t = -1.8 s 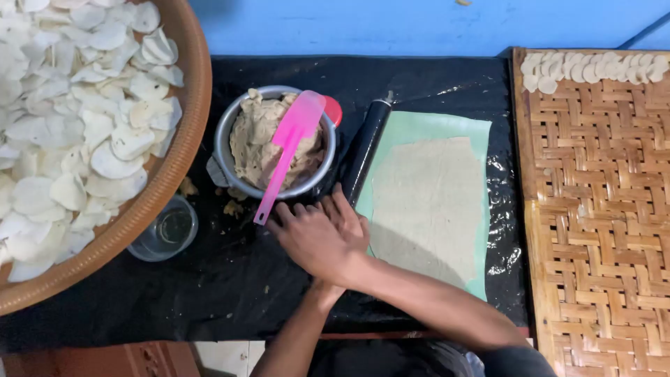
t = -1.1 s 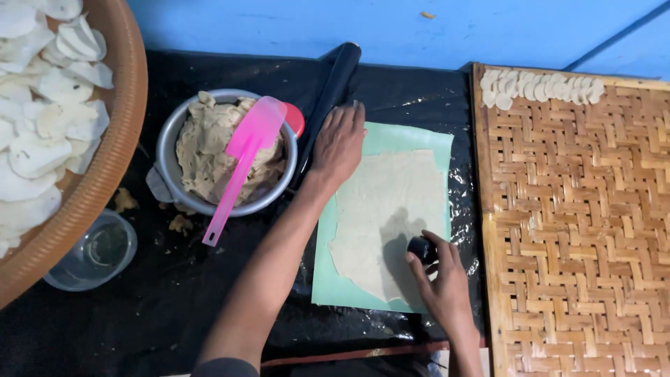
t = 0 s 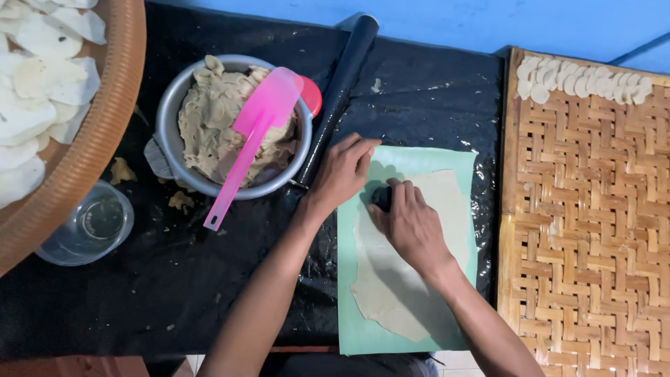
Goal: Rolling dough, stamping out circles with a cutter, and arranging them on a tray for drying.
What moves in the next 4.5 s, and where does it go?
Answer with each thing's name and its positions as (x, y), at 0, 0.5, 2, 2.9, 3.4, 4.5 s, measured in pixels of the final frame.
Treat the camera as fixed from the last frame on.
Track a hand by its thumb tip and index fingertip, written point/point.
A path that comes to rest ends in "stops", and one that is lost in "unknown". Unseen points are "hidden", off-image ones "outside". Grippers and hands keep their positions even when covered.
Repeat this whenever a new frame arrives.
small black round cutter: (382, 197) (379, 196) (433, 199) (462, 199) (447, 192) (372, 199)
light green plastic mat: (406, 249) (407, 249) (411, 262) (413, 265) (412, 263) (407, 236)
rolled-out dough sheet: (410, 253) (411, 251) (415, 265) (417, 267) (417, 266) (412, 239)
left hand: (368, 151)/(377, 141) (369, 153)/(380, 143) (375, 158)/(383, 151) (374, 161)/(383, 153) (373, 162)/(381, 153) (382, 134)/(381, 128)
right hand: (371, 208)/(393, 186) (365, 203)/(385, 193) (424, 203)/(449, 188) (448, 200)/(473, 192) (438, 192)/(462, 193) (362, 210)/(383, 189)

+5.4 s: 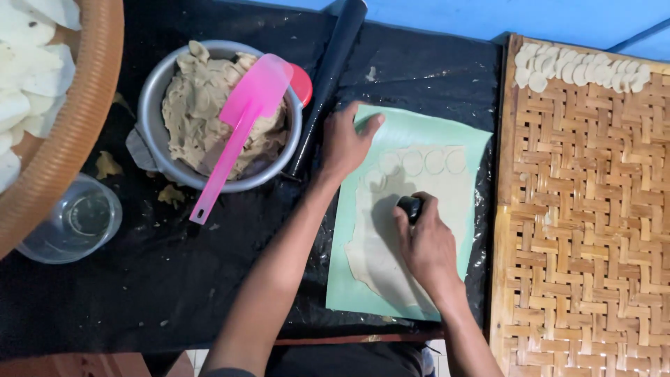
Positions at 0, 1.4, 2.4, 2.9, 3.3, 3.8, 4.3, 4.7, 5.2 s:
small black round cutter: (409, 207) (397, 186) (424, 176) (415, 175) (451, 177) (438, 175) (492, 184) (392, 199) (365, 193)
light green plastic mat: (402, 212) (404, 199) (408, 201) (410, 203) (411, 207) (412, 211) (412, 204) (406, 179) (406, 177)
rolled-out dough sheet: (407, 224) (407, 208) (412, 210) (412, 211) (413, 214) (413, 217) (416, 211) (409, 190) (409, 185)
left hand: (380, 120)/(369, 108) (372, 108)/(359, 108) (375, 108)/(363, 108) (375, 110)/(363, 109) (376, 111)/(364, 109) (375, 116)/(364, 116) (371, 118)/(363, 95) (369, 98)/(357, 74) (369, 96)/(357, 73)
right hand: (397, 211)/(419, 197) (381, 195)/(406, 174) (411, 180)/(437, 166) (400, 177)/(426, 169) (436, 179)/(459, 173) (430, 175)/(455, 178) (477, 182)/(493, 179) (381, 209)/(400, 188) (355, 198)/(377, 187)

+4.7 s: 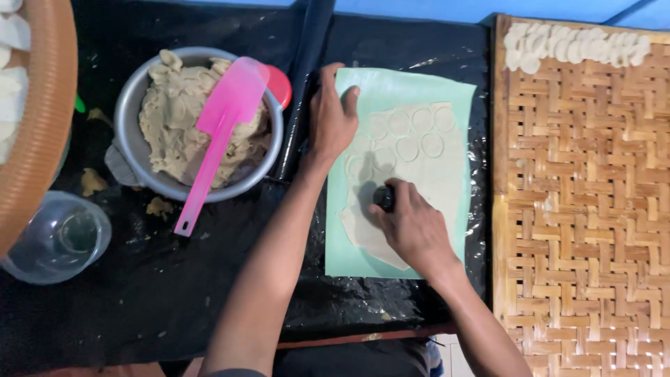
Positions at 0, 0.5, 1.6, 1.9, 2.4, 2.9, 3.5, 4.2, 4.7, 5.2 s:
small black round cutter: (384, 196) (357, 191) (383, 185) (398, 178) (409, 171) (415, 177) (434, 175) (465, 165) (454, 160) (414, 183)
light green plastic mat: (398, 174) (398, 171) (396, 171) (399, 173) (400, 177) (402, 179) (403, 186) (405, 188) (402, 187) (401, 161)
rolled-out dough sheet: (402, 184) (401, 180) (401, 182) (404, 183) (403, 188) (406, 190) (405, 197) (407, 198) (404, 198) (405, 174)
left hand: (354, 90)/(340, 66) (354, 89)/(340, 65) (354, 90)/(339, 66) (356, 89)/(343, 66) (359, 92)/(345, 68) (360, 94)/(345, 71) (363, 101)/(350, 78) (363, 101)/(350, 80) (360, 102)/(348, 83) (366, 79)/(349, 67)
right hand: (373, 207)/(392, 184) (346, 196)/(369, 183) (368, 188)/(392, 176) (389, 184)/(411, 169) (394, 173)/(419, 166) (406, 181)/(430, 169) (422, 175)/(449, 179) (452, 169)/(478, 154) (437, 164)/(465, 160) (401, 191)/(422, 174)

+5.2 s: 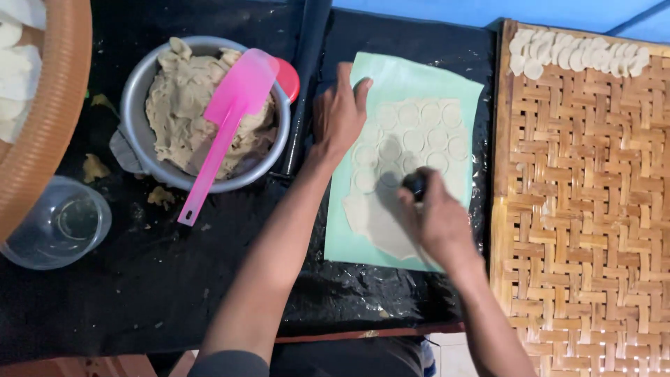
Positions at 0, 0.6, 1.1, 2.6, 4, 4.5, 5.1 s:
small black round cutter: (415, 184) (357, 193) (390, 191) (408, 185) (433, 185) (457, 178) (466, 182)
light green plastic mat: (401, 162) (396, 150) (398, 147) (403, 158) (407, 165) stops
rolled-out dough sheet: (405, 176) (400, 164) (403, 161) (406, 172) (410, 178) stops
right hand: (402, 191)/(422, 175) (348, 200)/(370, 182) (375, 198)/(398, 178) (395, 187)/(420, 183) (424, 185)/(449, 185) (443, 180)/(468, 168) (449, 185)/(471, 184)

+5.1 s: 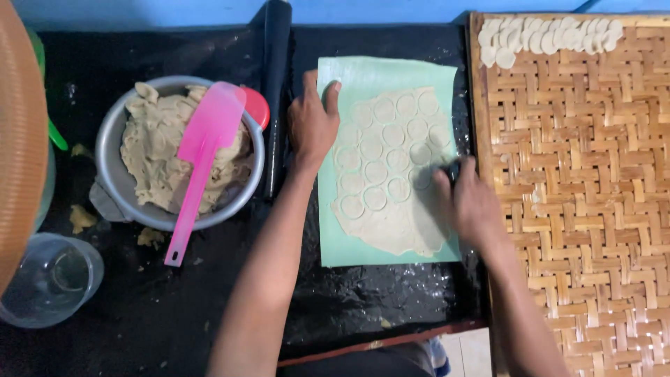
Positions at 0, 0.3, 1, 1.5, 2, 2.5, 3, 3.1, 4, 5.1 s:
small black round cutter: (452, 171) (387, 284) (362, 198) (355, 194) (389, 192) (382, 194) (419, 189) (416, 188) (442, 186) (397, 220)
light green plastic mat: (388, 161) (388, 159) (386, 131) (385, 135) (387, 129) (388, 133) (393, 134) stops
rolled-out dough sheet: (393, 173) (393, 172) (391, 144) (391, 146) (392, 143) (392, 146) (396, 149) stops
right hand: (435, 176)/(458, 172) (383, 298)/(389, 269) (350, 207)/(371, 187) (344, 201)/(369, 191) (376, 200)/(400, 179) (365, 202)/(390, 193) (406, 190)/(432, 181) (404, 192)/(429, 181) (427, 187)/(451, 179) (388, 226)/(409, 208)

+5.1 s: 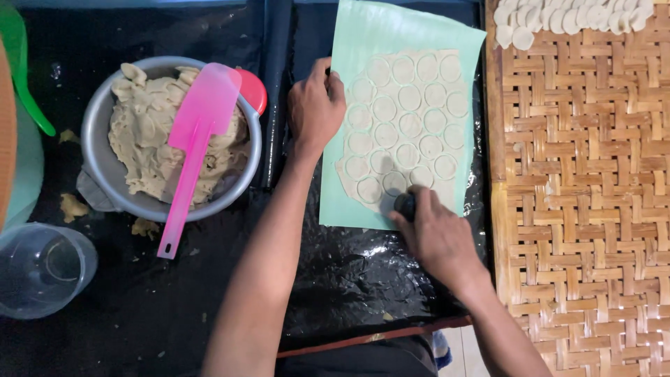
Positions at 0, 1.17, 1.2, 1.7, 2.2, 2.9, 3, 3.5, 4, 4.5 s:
small black round cutter: (405, 205) (422, 206) (421, 205) (417, 207) (461, 197) (440, 194) (442, 195) (396, 212) (389, 214) (413, 200)
light green plastic mat: (399, 117) (398, 124) (399, 125) (400, 125) (402, 125) (402, 123) (403, 123) (403, 125) (403, 127) (397, 140)
rolled-out dough sheet: (403, 133) (402, 138) (404, 139) (404, 140) (405, 141) (405, 140) (406, 140) (406, 139) (407, 140) (400, 152)
left hand: (334, 72)/(334, 61) (333, 77)/(333, 67) (333, 77)/(333, 67) (334, 77)/(334, 67) (337, 75)/(336, 66) (336, 75)/(338, 66) (336, 75)/(337, 64) (336, 75)/(337, 66) (337, 74)/(338, 65) (334, 87)/(334, 74)
right hand: (395, 212)/(417, 192) (410, 214)/(434, 196) (408, 213)/(432, 196) (408, 212)/(433, 194) (451, 200)/(477, 187) (432, 195)/(458, 191) (430, 199)/(455, 191) (386, 221)/(407, 198) (379, 224)/(402, 206) (397, 204)/(419, 196)

